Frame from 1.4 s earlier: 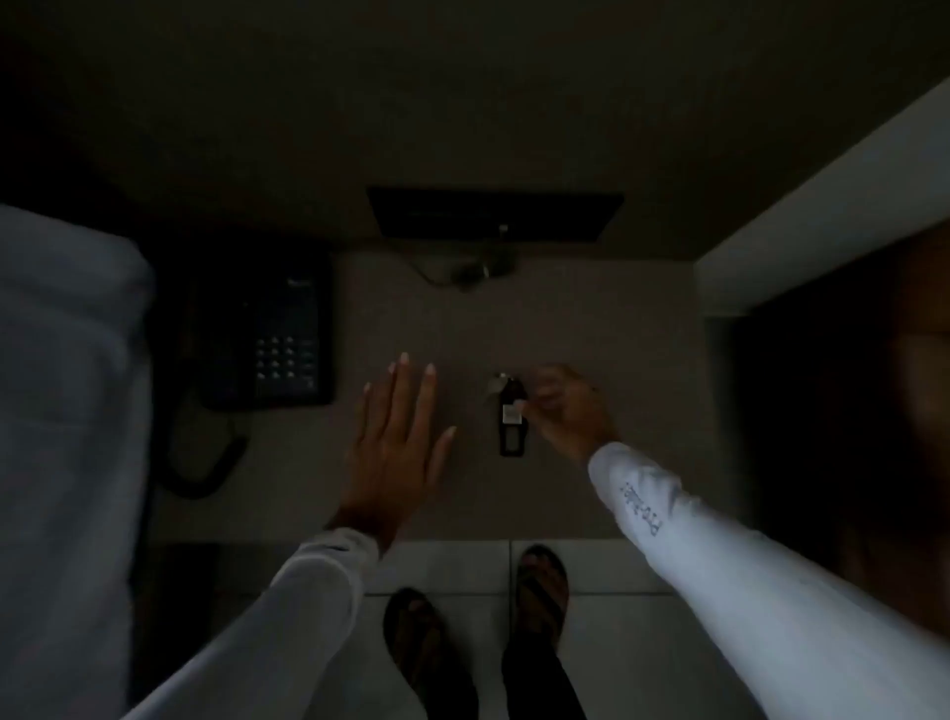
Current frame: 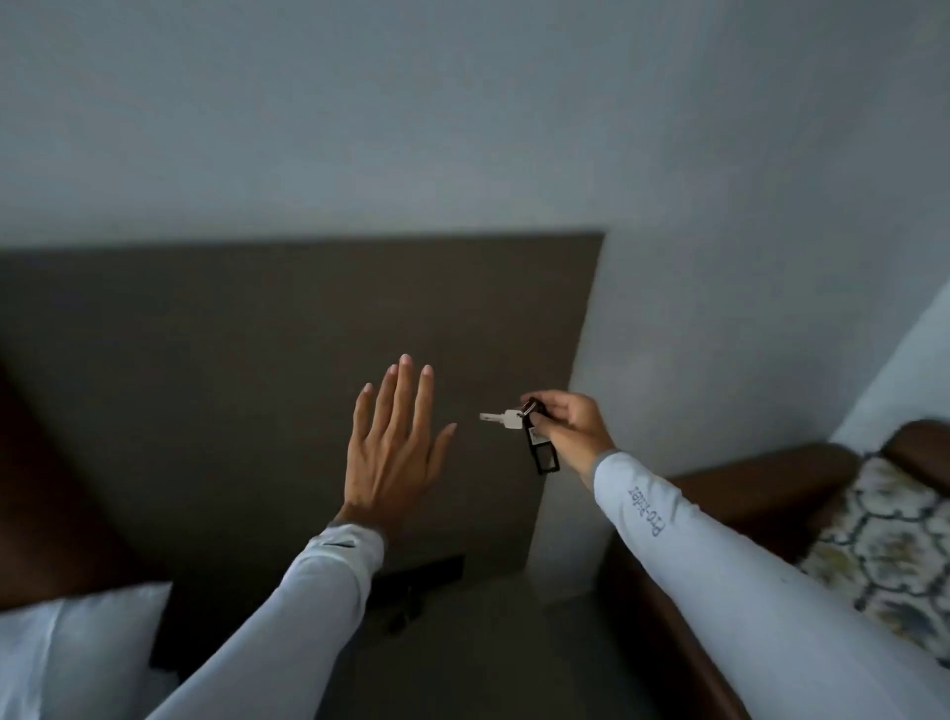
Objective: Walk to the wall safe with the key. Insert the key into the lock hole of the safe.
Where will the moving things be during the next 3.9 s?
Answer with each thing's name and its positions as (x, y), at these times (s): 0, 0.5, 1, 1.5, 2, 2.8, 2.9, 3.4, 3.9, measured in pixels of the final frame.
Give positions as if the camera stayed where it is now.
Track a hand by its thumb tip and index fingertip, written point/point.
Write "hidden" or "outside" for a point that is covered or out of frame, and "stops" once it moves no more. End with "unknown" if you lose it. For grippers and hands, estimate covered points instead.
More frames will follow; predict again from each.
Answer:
keys with black key tag: (534, 430) outside hidden hidden hidden hidden hidden hidden hidden
left hand: (447, 420)/(418, 373) (849, 199)/(805, 107) outside unknown
right hand: (535, 422)/(524, 406) outside unknown

